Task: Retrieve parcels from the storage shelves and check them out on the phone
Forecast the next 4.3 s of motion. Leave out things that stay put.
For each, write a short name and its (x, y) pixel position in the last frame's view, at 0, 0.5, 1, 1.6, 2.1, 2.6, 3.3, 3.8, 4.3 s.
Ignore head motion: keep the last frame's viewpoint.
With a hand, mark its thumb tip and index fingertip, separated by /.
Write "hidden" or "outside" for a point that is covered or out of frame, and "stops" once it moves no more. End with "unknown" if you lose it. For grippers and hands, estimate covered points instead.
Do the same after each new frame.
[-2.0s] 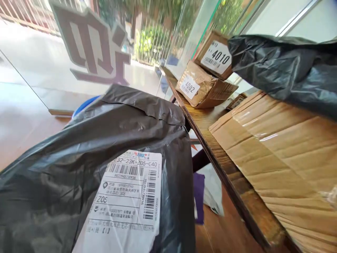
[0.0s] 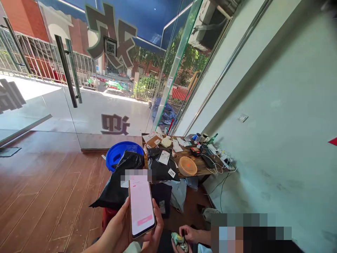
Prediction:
smartphone: (141, 205) (141, 218) (135, 207) (130, 202) (121, 204) (118, 200) (119, 200) (120, 198) (120, 197)
left hand: (133, 196)/(146, 195) (136, 211)/(137, 202) (128, 228)/(129, 191) (118, 227)/(127, 191) (107, 220)/(120, 192) (106, 206)/(117, 184) (107, 204)/(120, 184) stops

